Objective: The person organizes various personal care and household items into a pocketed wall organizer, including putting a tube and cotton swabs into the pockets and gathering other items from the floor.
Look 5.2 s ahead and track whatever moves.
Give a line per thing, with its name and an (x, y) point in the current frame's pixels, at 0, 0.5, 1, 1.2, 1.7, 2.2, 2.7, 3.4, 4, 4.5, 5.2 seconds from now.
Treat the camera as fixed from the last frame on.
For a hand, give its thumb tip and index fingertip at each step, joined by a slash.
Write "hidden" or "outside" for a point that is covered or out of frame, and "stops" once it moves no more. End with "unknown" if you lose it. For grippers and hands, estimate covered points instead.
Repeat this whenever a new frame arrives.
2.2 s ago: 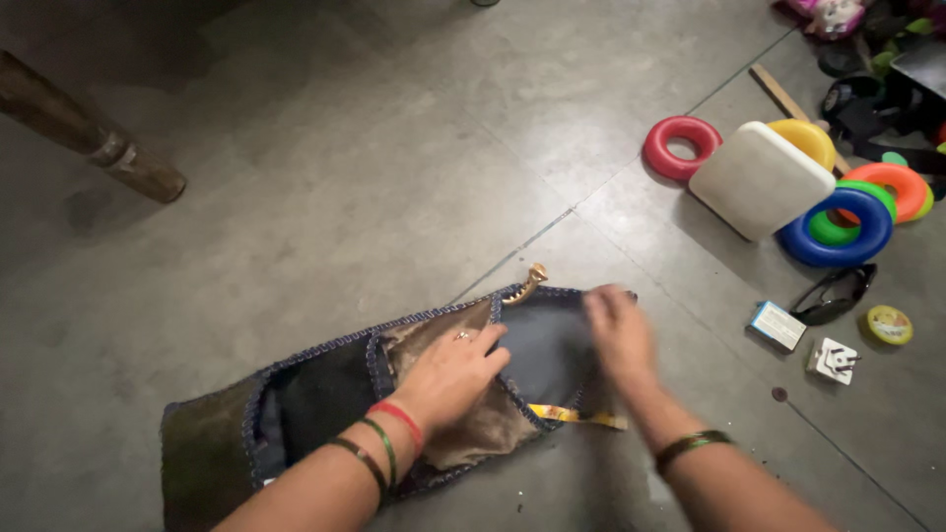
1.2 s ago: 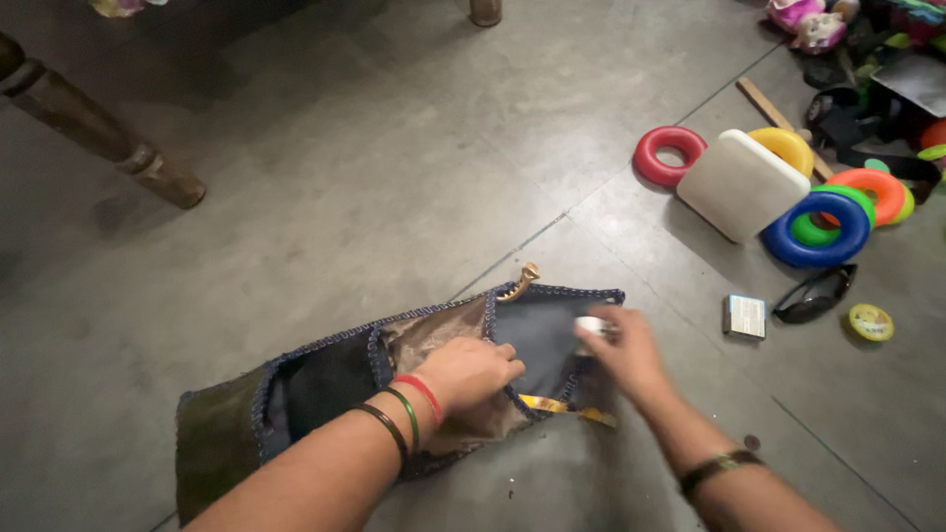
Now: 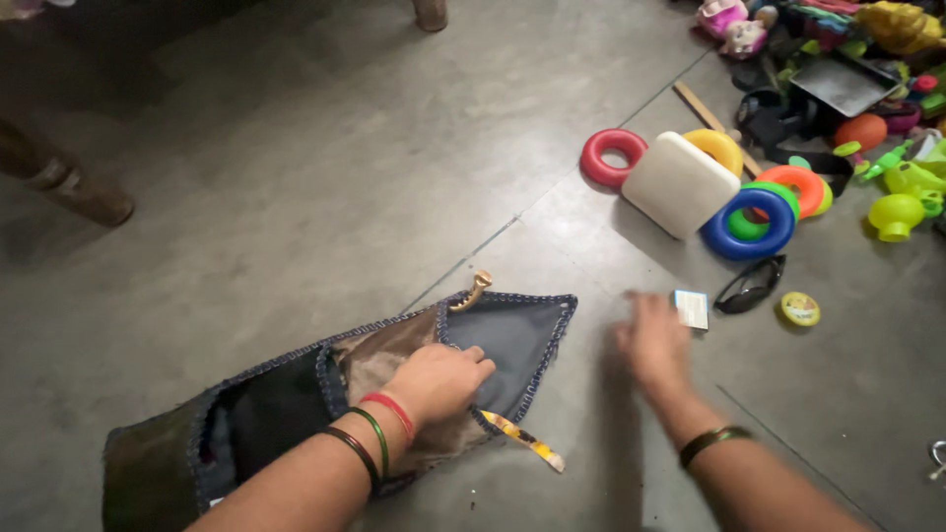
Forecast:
fabric wall organizer with pockets: (340, 414) (351, 417) (354, 415) (354, 415) (344, 408) (329, 414) (360, 419) (391, 404) (398, 400) (355, 375) (355, 375)
small blue and white box: (690, 309) (655, 332) (484, 383) hidden hidden hidden hidden hidden hidden hidden (476, 378)
small dark coin: (709, 429) (709, 429) (709, 429) (709, 429) (655, 406) (602, 383) (549, 361) (370, 371) hidden hidden hidden
left hand: (469, 381)/(475, 375) (473, 381)/(472, 368) (463, 377)/(467, 376) (461, 375)/(467, 371) (466, 375)/(466, 369) (479, 382)/(487, 373) (399, 382)/(402, 378) (239, 493)/(254, 482) (238, 482)/(240, 472) (496, 388)/(497, 379) (745, 351)/(742, 324)
right hand: (621, 329)/(631, 297) (649, 349)/(662, 324) (501, 382)/(500, 342) (483, 390)/(473, 370) (684, 387)/(690, 379) (684, 428)/(693, 419) (546, 337)/(542, 338) (415, 338)/(395, 349) (334, 369)/(339, 385) (599, 421)/(597, 402) (888, 305)/(868, 291)

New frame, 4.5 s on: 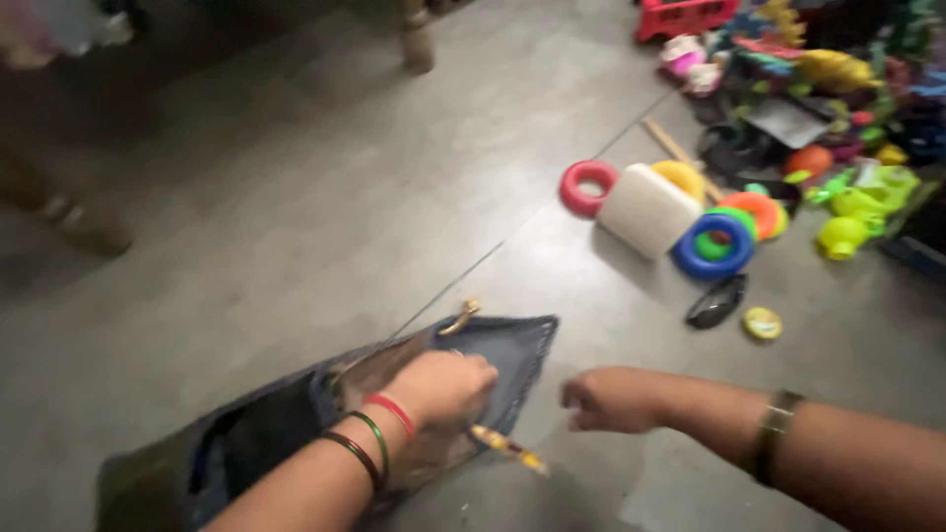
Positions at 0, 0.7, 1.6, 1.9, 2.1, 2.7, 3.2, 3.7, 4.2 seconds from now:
fabric wall organizer with pockets: (328, 432) (328, 432) (328, 432) (328, 432) (328, 432) (328, 432) (328, 432) (328, 432) (379, 428)
black sunglasses: (717, 301) (717, 301) (732, 311) (669, 316) (625, 344) (618, 333) (682, 347) (579, 346) (501, 383)
small round yellow tin: (761, 322) (761, 322) (735, 352) (726, 363) (705, 383) (709, 368) (753, 362) (660, 351) (548, 394)
left hand: (477, 394)/(478, 386) (706, 360)/(704, 335) (739, 344)/(729, 319) (703, 339)/(674, 319) (657, 361)/(633, 348) (641, 341)/(630, 348) (697, 357)/(684, 350) (564, 333)/(558, 320) (426, 369)/(434, 360)
right hand: (573, 425)/(572, 408) (838, 319)/(821, 307) (759, 328)/(757, 319) (706, 338)/(705, 313) (680, 361)/(662, 339) (681, 333)/(684, 337) (729, 312)/(715, 324) (624, 317)/(609, 320) (523, 363)/(515, 351)

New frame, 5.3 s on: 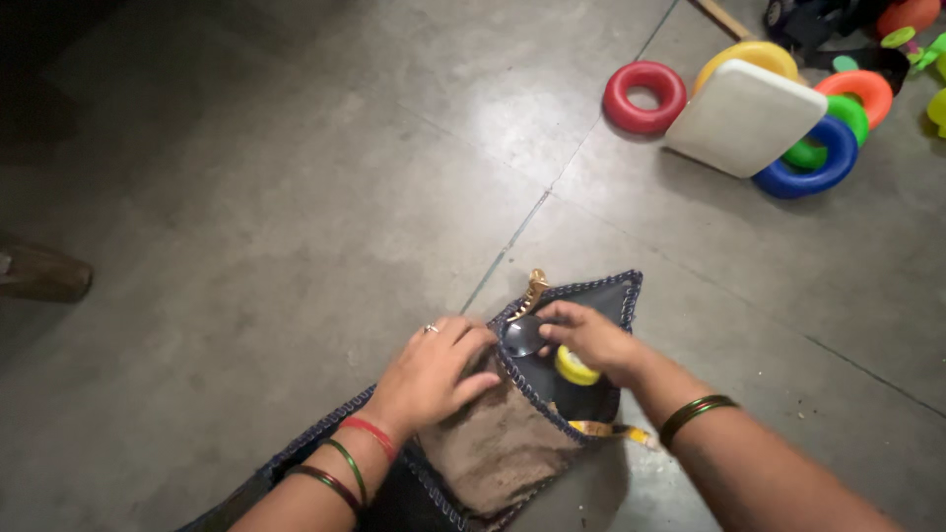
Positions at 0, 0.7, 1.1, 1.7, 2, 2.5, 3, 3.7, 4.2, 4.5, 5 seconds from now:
fabric wall organizer with pockets: (432, 451) (406, 443) (402, 443) (405, 450) (408, 448) (413, 451) (414, 468) (433, 470) (433, 469) (445, 457) (493, 408)
black sunglasses: (519, 338) (581, 379) (549, 386) (562, 392) (550, 379) hidden hidden hidden hidden hidden hidden
small round yellow tin: (578, 365) (650, 363) (605, 383) (627, 388) (618, 381) (606, 410) (571, 358) hidden hidden hidden hidden
left hand: (492, 376)/(488, 334) (527, 448)/(524, 442) (502, 406)/(498, 402) (520, 423)/(532, 416) (531, 441)/(534, 418) (533, 428)/(528, 395) (492, 377)/(483, 345) (375, 476)/(380, 467) (371, 469)/(377, 457) (376, 433)/(376, 401) (432, 331)/(428, 310)
right hand: (540, 330)/(532, 329) (601, 338)/(589, 334) (559, 362)/(556, 355) (572, 382)/(564, 380) (561, 380)/(554, 384) (557, 411)/(545, 403) (545, 309)/(539, 325) (411, 426)/(403, 408) (407, 474)/(397, 452) (414, 433)/(415, 415) (516, 296)/(509, 286)

